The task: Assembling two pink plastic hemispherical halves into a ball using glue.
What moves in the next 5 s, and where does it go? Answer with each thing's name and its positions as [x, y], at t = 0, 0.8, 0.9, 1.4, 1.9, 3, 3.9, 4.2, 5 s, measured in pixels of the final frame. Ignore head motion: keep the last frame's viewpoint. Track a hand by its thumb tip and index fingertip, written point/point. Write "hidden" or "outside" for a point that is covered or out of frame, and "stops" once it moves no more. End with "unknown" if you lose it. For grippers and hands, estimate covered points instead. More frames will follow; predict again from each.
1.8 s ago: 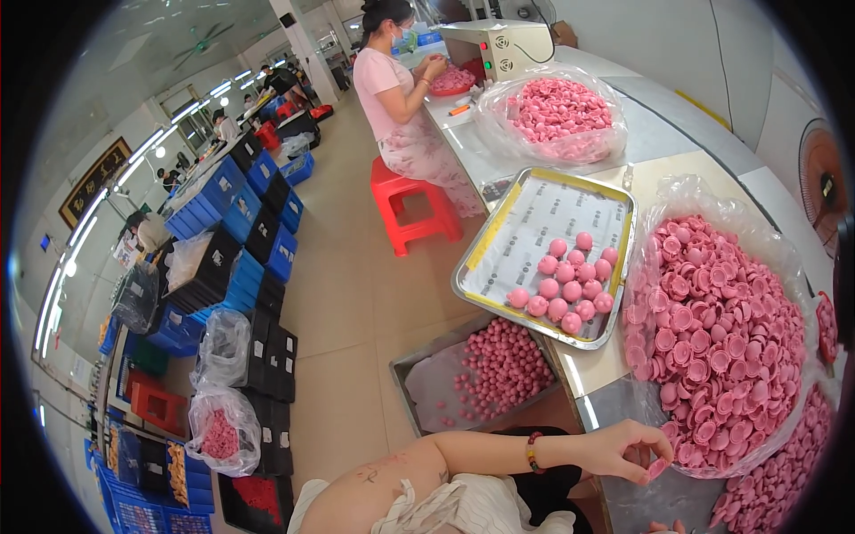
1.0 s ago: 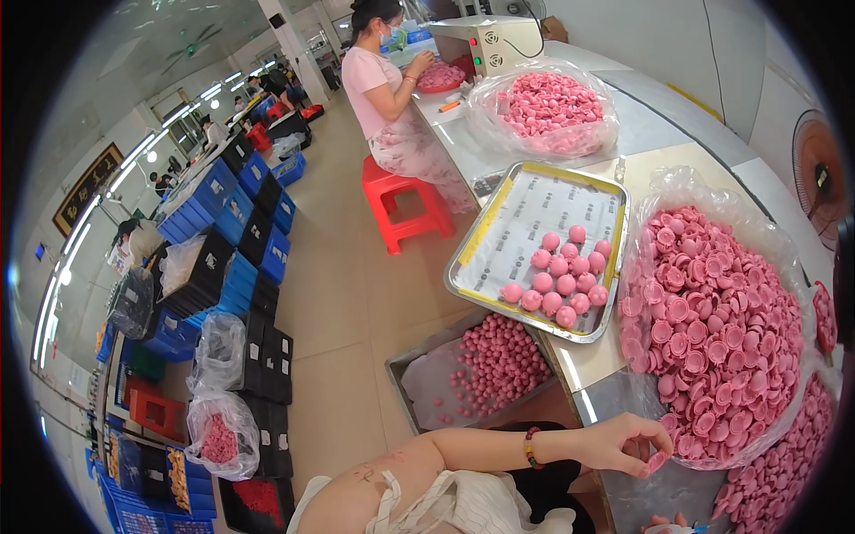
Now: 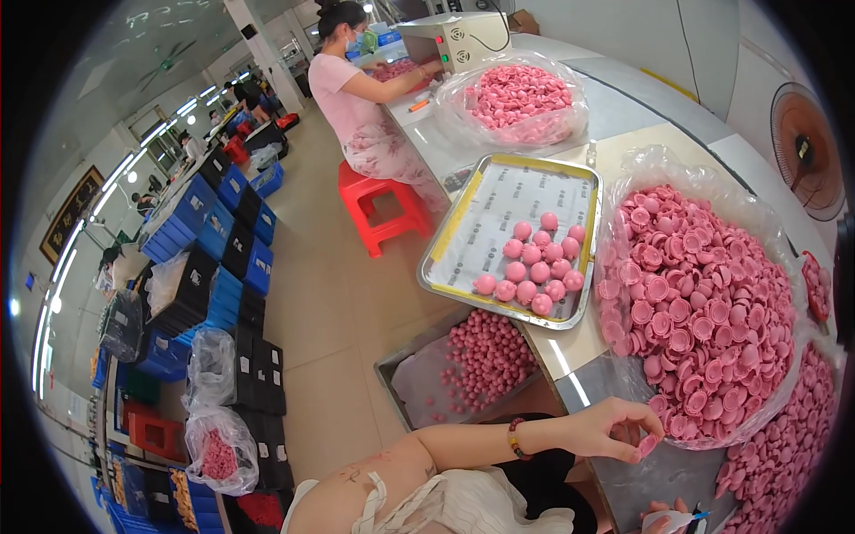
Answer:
pink rimmed half shell: [648, 445] [645, 444] [646, 444] [645, 441] [642, 440] [640, 448] [650, 471] stops
left hand: [637, 458]/[657, 436] [635, 459]/[657, 438] [636, 457]/[659, 436] [635, 456]/[659, 433] [630, 455]/[651, 432] [628, 463]/[652, 446] [637, 479]/[659, 452] stops
right hand: [673, 514]/[680, 501] [672, 517]/[682, 503] [674, 515]/[684, 501] [675, 513]/[684, 500] [673, 513]/[677, 496] [672, 525]/[678, 511] outside/[677, 509] [664, 527]/[671, 498] [662, 525]/[677, 498]

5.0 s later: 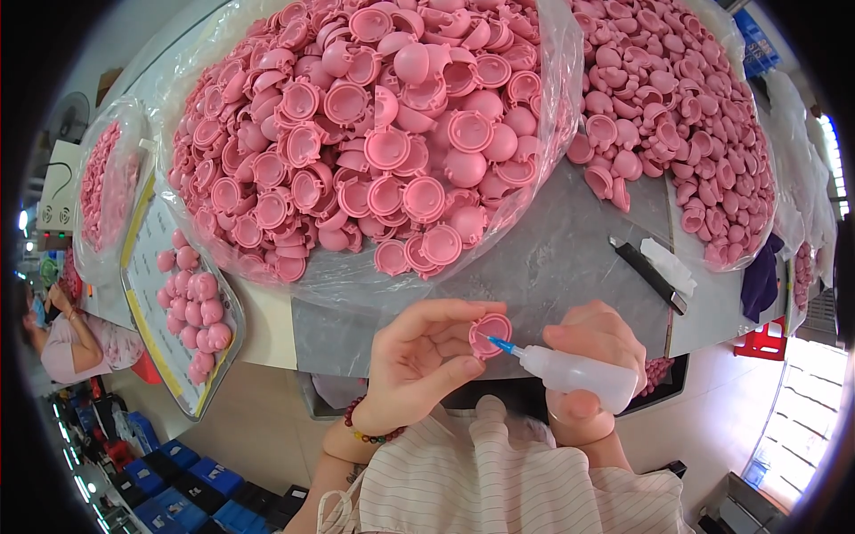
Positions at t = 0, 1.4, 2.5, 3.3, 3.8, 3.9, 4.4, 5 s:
glue bottle with blue nozzle: [577, 374] [728, 284] [722, 284] [722, 284] [722, 284] [722, 284] [720, 314] [609, 334]
pink rimmed half shell: [490, 335] [459, 350] [478, 337] [496, 349] [483, 364] [482, 365] [437, 351] [203, 321]
pink domed half shell: [627, 166] [627, 166] [560, 305] [508, 344] [490, 359] [487, 360] [435, 347] [201, 319]
left hand: [485, 365]/[474, 306] [448, 384]/[448, 317] [476, 376]/[459, 308] [490, 373]/[493, 322] [497, 405]/[485, 336] [495, 407]/[480, 342] [415, 386]/[437, 320] [211, 324]/[189, 308]
right hand: [566, 424]/[561, 332] [724, 287]/[751, 275] [589, 324]/[585, 284] [509, 368]/[520, 323] [663, 351]/[681, 327] [730, 337]/[748, 325] [725, 297]/[731, 284] [606, 340]/[609, 297]

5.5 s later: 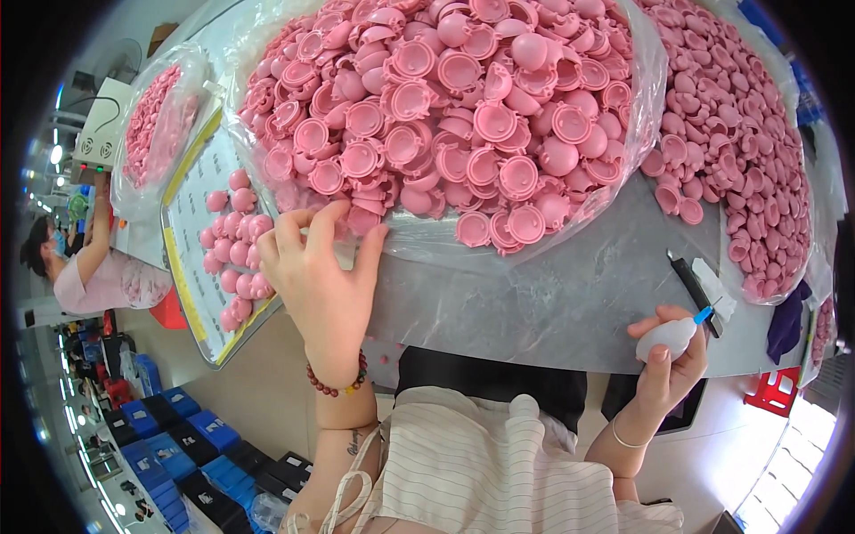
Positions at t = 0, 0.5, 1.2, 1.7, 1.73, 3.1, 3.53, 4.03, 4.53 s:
glue bottle with blue nozzle: [668, 338] [690, 363] [656, 411] [652, 410] [654, 410] [763, 318] stops
pink rimmed half shell: hidden [459, 325] [564, 356] [565, 360] [565, 360] [540, 363] [521, 374] [537, 365] [554, 373]
pink domed half shell: [691, 211] [691, 211] [691, 211] [691, 211] [691, 211] [691, 211] [699, 219] [602, 321] [570, 370]
left hand: [368, 229]/[345, 212] [463, 345]/[445, 327] [552, 392]/[558, 332] [552, 395]/[559, 341] [551, 395]/[559, 342] [516, 374]/[543, 320] [511, 417]/[514, 334] [531, 410]/[532, 339] [541, 393]/[556, 348]
right hand: [665, 349]/[665, 306] [692, 391]/[688, 321] [617, 483]/[641, 392] [637, 482]/[640, 381] [639, 482]/[642, 381] [786, 327]/[809, 335] [692, 230]/[697, 207] [609, 342]/[617, 311] [558, 381]/[577, 359]

